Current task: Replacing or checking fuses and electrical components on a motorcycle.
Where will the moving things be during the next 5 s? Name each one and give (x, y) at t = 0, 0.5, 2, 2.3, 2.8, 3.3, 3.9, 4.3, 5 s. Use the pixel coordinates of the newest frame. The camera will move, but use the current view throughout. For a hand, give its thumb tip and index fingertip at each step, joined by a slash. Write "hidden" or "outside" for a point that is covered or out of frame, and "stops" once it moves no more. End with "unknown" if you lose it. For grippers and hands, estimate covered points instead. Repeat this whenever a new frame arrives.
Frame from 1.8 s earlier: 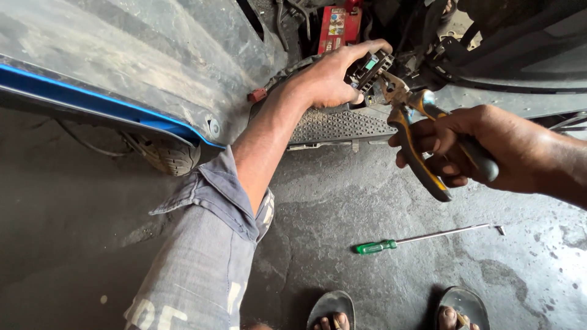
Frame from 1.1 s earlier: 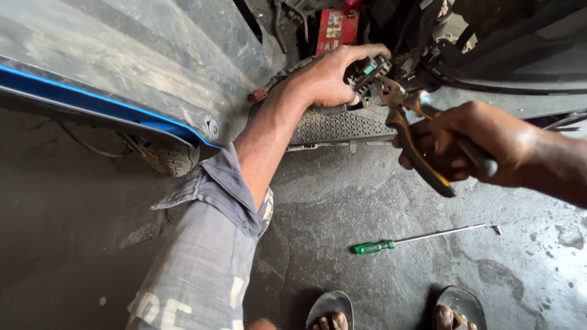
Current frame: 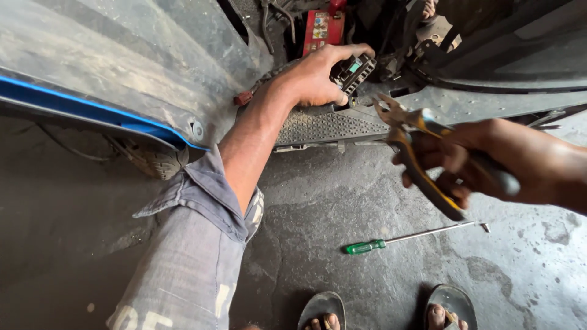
yellow and gray handled pliers: (424, 142) (401, 123) (383, 216) (358, 222) (374, 234) stops
black fuse box: (355, 72) (359, 72) (361, 70) (354, 69) (354, 63) (356, 79) (370, 63) stops
left hand: (342, 103)/(374, 50) (344, 102)/(374, 50) (353, 102)/(367, 42) (348, 100)/(353, 39) (349, 97)/(354, 40) (356, 70)/(343, 18) (384, 1)/outside outside outside
right hand: (452, 168)/(411, 163) (423, 150)/(386, 144) (412, 241)/(406, 227) (371, 228)/(363, 205) (368, 106)/(369, 94) (380, 67)/(377, 60) outside outside outside

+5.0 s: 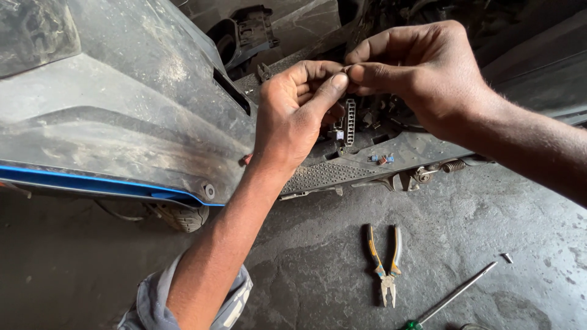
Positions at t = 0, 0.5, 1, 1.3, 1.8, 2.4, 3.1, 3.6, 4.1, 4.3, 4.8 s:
small red blade fuse: (347, 70) (346, 70) (348, 69) (349, 70) (352, 68) (350, 69) (345, 75) (344, 88) (348, 87) (352, 86) (345, 89)
left hand: (342, 77)/(345, 75) (337, 78)/(344, 74) (343, 77)/(349, 75) (344, 77)/(349, 76) (345, 76)/(349, 75) (346, 77)/(349, 75) (343, 82)/(347, 83) (338, 90)/(342, 88) (343, 89)/(346, 91) (344, 88)/(348, 92) (340, 89)/(351, 91)
right hand: (358, 68)/(353, 62) (361, 71)/(351, 62) (359, 67)/(354, 64) (360, 67)/(355, 63) (363, 66)/(357, 63) (362, 66)/(356, 61) (356, 72)/(353, 71) (352, 89)/(347, 81) (359, 88)/(351, 84) (363, 87)/(353, 83) (356, 91)/(354, 85)

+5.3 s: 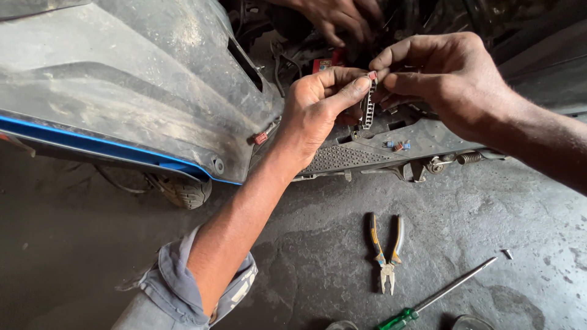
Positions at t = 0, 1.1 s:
right hand: (386, 78)/(378, 71) (387, 94)/(380, 75)

